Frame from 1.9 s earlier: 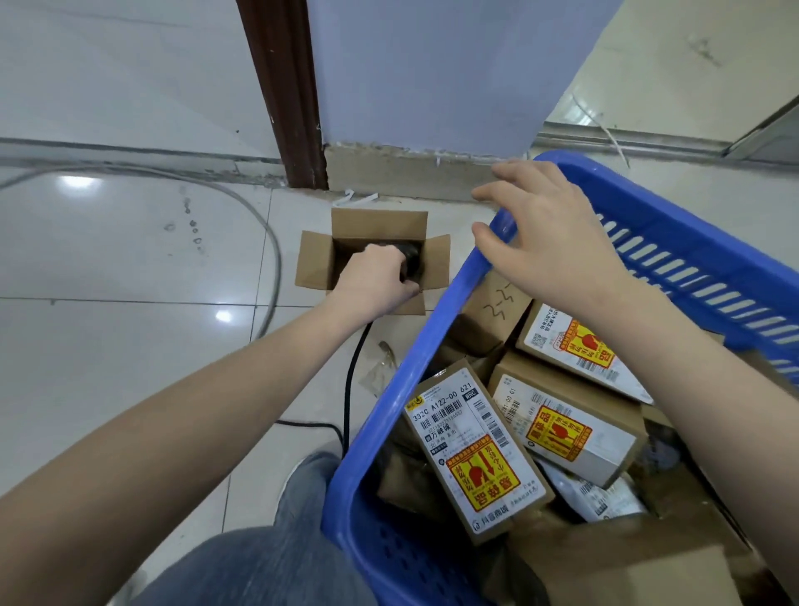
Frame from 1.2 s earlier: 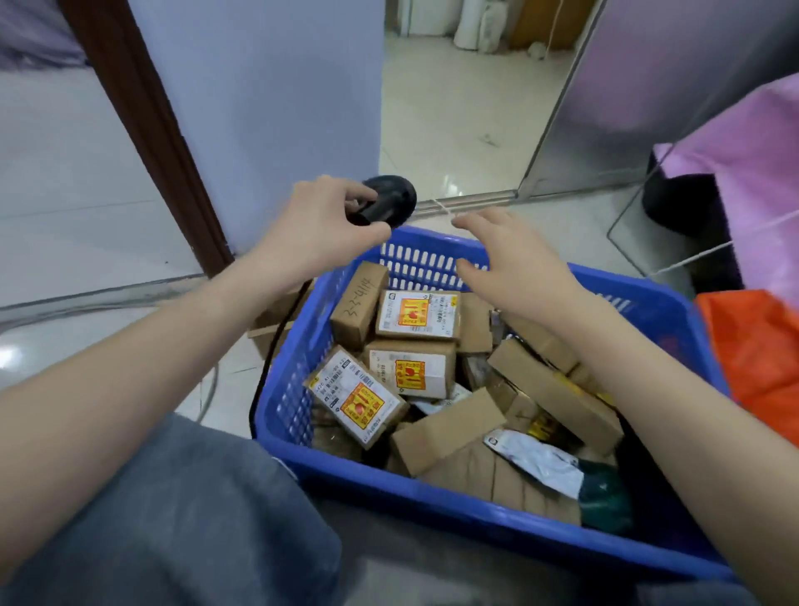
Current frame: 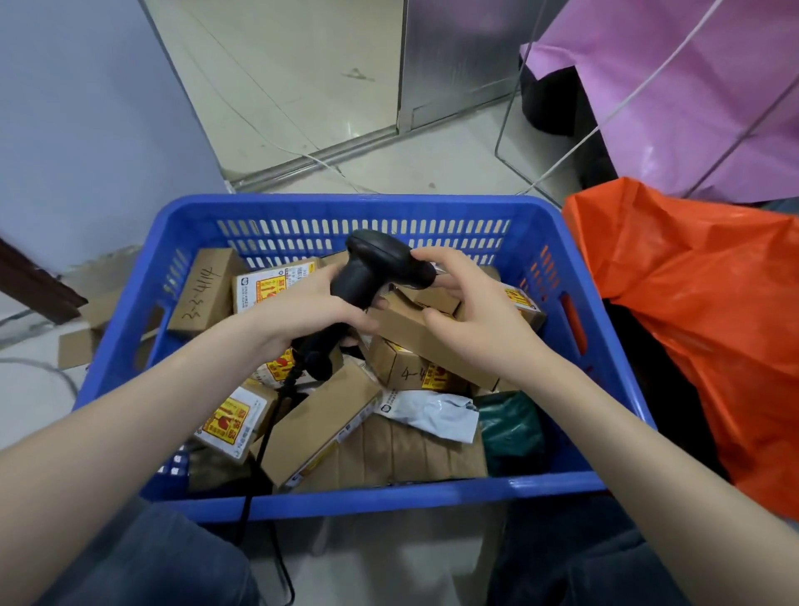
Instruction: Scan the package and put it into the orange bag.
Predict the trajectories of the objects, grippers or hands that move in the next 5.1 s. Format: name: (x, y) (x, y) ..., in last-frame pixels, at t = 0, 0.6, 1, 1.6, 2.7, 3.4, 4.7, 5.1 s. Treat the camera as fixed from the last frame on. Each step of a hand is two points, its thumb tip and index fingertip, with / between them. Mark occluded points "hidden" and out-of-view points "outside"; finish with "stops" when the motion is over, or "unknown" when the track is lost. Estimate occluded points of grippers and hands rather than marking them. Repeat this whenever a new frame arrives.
black barcode scanner: (360, 281) (290, 331) (286, 345) (290, 279) (341, 251) (306, 214) (316, 229) (322, 230)
cardboard box marked 4-3-3004: (318, 425) (318, 425) (318, 425) (364, 364) (396, 337) (388, 266) (439, 242) (436, 244)
left hand: (382, 325)/(385, 285) (321, 362)/(319, 348) (310, 371)/(308, 360) (325, 309)/(326, 295) (397, 295)/(392, 257) (361, 229)/(355, 217) (364, 233)/(354, 253) (368, 239)/(357, 259)
right hand: (426, 308)/(407, 254) (393, 371)/(375, 310) (375, 419)/(339, 350) (363, 339)/(370, 289) (402, 239)/(424, 211) (408, 246)/(384, 223) (427, 230)/(437, 200) (426, 233)/(437, 203)

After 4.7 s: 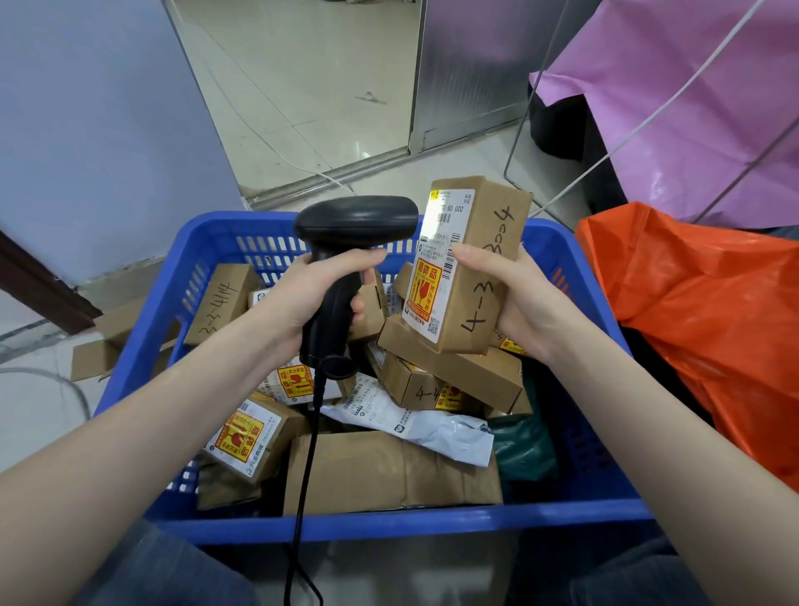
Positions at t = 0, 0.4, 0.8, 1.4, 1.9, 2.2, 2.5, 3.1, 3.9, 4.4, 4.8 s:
black barcode scanner: (343, 250) (349, 251) (350, 248) (482, 225) (691, 311) (689, 339) (662, 334) (479, 268) (347, 313) (354, 333) (364, 315)
cardboard box marked 4-3-3004: (464, 265) (462, 267) (463, 265) (661, 248) outside (776, 428) (729, 466) stops
flat cardboard box with fragile sticker: (456, 365) (456, 365) (456, 365) (456, 365) (456, 365) (456, 365) (456, 365) (456, 365) (456, 365) (425, 345) (434, 320)
left hand: (390, 255)/(378, 274) (393, 261)/(381, 280) (392, 256)/(390, 263) (542, 235)/(509, 235) (729, 328)/(712, 337) (716, 354)/(710, 367) (691, 347)/(684, 358) (515, 277)/(507, 287) (369, 321)/(368, 327) (373, 338)/(371, 347) (383, 324)/(383, 335)
right hand: (451, 253)/(458, 223) (450, 256)/(457, 226) (452, 251)/(462, 226) (653, 220)/(646, 210) outside (751, 409)/(783, 386) (743, 399)/(766, 368) (621, 272)/(631, 224) (428, 324)/(446, 276) (443, 383)/(457, 336) (446, 348)/(462, 317)

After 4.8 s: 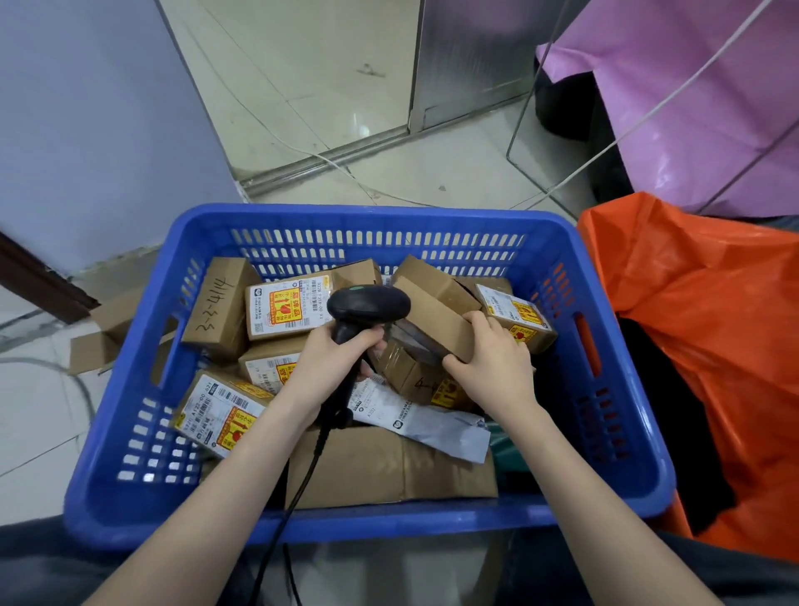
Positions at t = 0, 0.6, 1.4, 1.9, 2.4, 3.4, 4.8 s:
black barcode scanner: (362, 319) (359, 310) (440, 349) (447, 354) (477, 351) (671, 365) (461, 281)
flat cardboard box with fragile sticker: (432, 322) (490, 351) (586, 391) (597, 388) (621, 369) (731, 427) hidden
left hand: (381, 328)/(381, 339) (390, 326)/(372, 358) (459, 388)/(436, 383) (455, 393)/(443, 391) (503, 389)/(471, 372) (662, 387)/(639, 384) (466, 305)/(462, 299)
right hand: (444, 349)/(460, 317) (522, 313)/(529, 289) (615, 318)/(609, 301) (633, 310)/(634, 296) (668, 301)/(666, 288) (754, 414)/(765, 394) (527, 284)/(566, 246)

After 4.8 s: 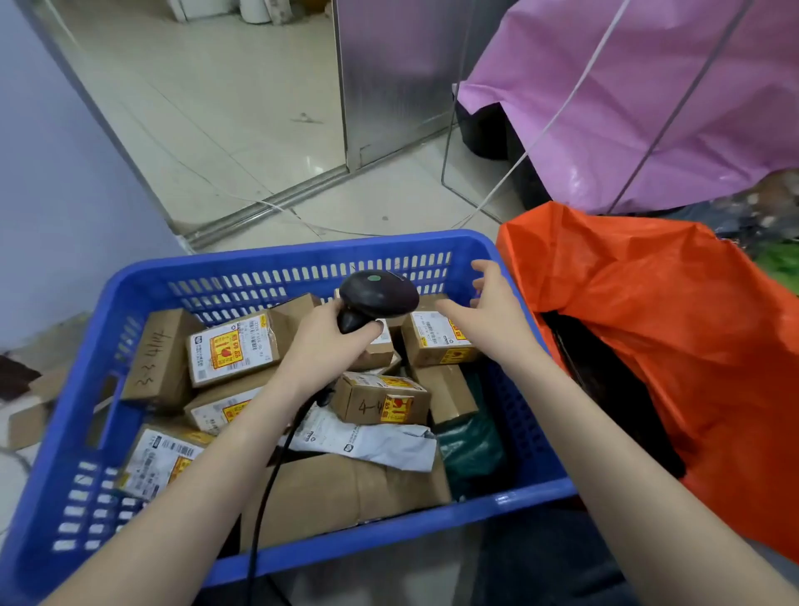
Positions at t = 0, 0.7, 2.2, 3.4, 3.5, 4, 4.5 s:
black barcode scanner: (372, 301) (346, 350) (311, 317) (333, 351) (333, 353) (381, 316) (571, 299)
cardboard box marked 4-4 with two fragile stickers: (381, 400) (378, 400) (413, 296) (517, 218) (514, 218) (524, 233) (641, 307)
left hand: (380, 322)/(376, 318) (358, 366)/(348, 356) (380, 367)/(341, 321) (394, 369)/(371, 393) (392, 373)/(371, 387) (434, 327)/(414, 338) (595, 319)/(586, 321)
right hand: (435, 296)/(468, 257) (368, 381)/(392, 358) (426, 277)/(445, 266) (541, 235)/(500, 204) (536, 236)/(498, 208) (605, 239)/(513, 235) (689, 301)/(666, 318)

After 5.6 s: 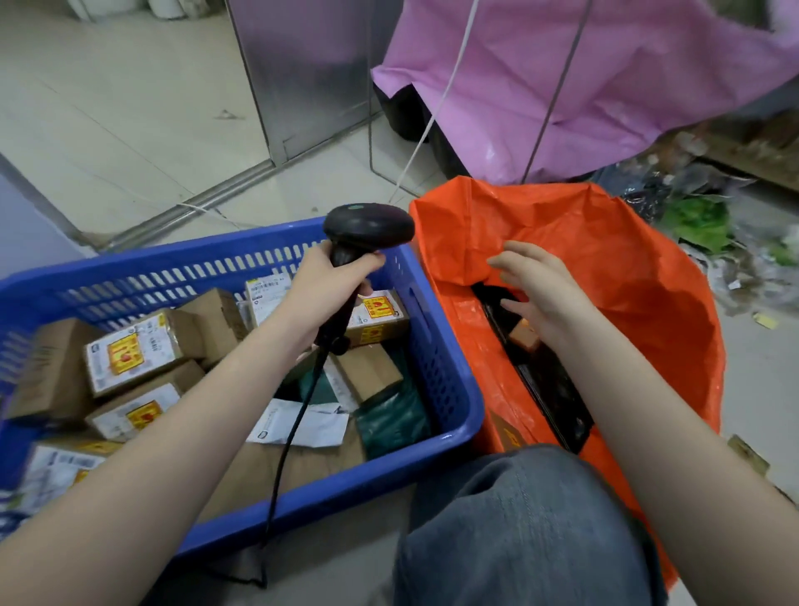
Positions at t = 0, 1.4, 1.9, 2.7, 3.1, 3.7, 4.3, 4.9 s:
black barcode scanner: (361, 244) (241, 323) (205, 292) (117, 256) (117, 261) (171, 248) (416, 260) (423, 274)
small cardboard box marked 0918: (268, 300) (278, 308) (280, 280) (280, 255) (289, 263) (340, 247) (510, 284) (514, 389)
left hand: (382, 251)/(372, 252) (259, 322)/(258, 336) (228, 290)/(226, 296) (156, 259)/(162, 272) (165, 270)/(164, 292) (218, 250)/(212, 265) (442, 272)/(426, 287) (447, 283)/(431, 295)
right hand: (485, 259)/(494, 241) (273, 322)/(293, 321) (253, 319)/(292, 289) (220, 269)/(282, 231) (234, 279)/(290, 235) (292, 259)/(347, 221) (498, 280)/(531, 274) (497, 291)/(525, 275)

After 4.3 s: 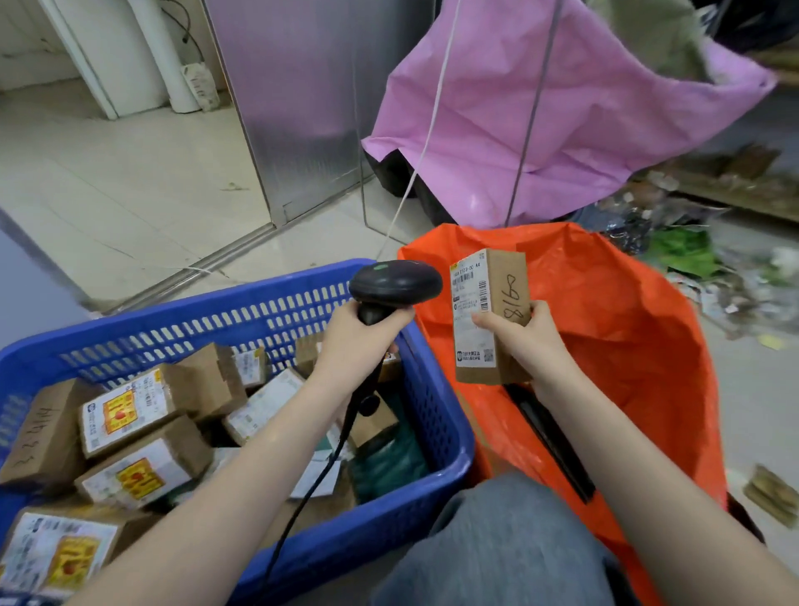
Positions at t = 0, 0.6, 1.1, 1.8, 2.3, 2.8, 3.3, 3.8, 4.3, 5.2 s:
black barcode scanner: (387, 296) (396, 310) (255, 290) (144, 368) (74, 396) (94, 385) (68, 336) (91, 332) (113, 323) (349, 286)
small cardboard box marked 0918: (491, 316) (512, 425) stops
cardboard box with white label and fragile sticker: (132, 407) (132, 407) (132, 407) (132, 407) (132, 407) (152, 396) (155, 370) (209, 342) (242, 336) (445, 310)
left hand: (412, 305)/(399, 321) (419, 316)/(406, 330) (284, 292)/(272, 308) (171, 367)/(168, 377) (98, 389)/(91, 394) (118, 383)/(107, 389) (95, 341)/(96, 344) (118, 343)/(116, 350) (142, 343)/(140, 361) (362, 305)/(352, 312)
right hand: (471, 311)/(505, 303) (472, 321)/(501, 306) (347, 283)/(385, 255) (221, 373)/(265, 347) (144, 403)/(189, 372) (133, 406)/(186, 382) (154, 320)/(192, 302) (196, 268)/(249, 254) (235, 265)/(279, 247) (437, 283)/(472, 258)

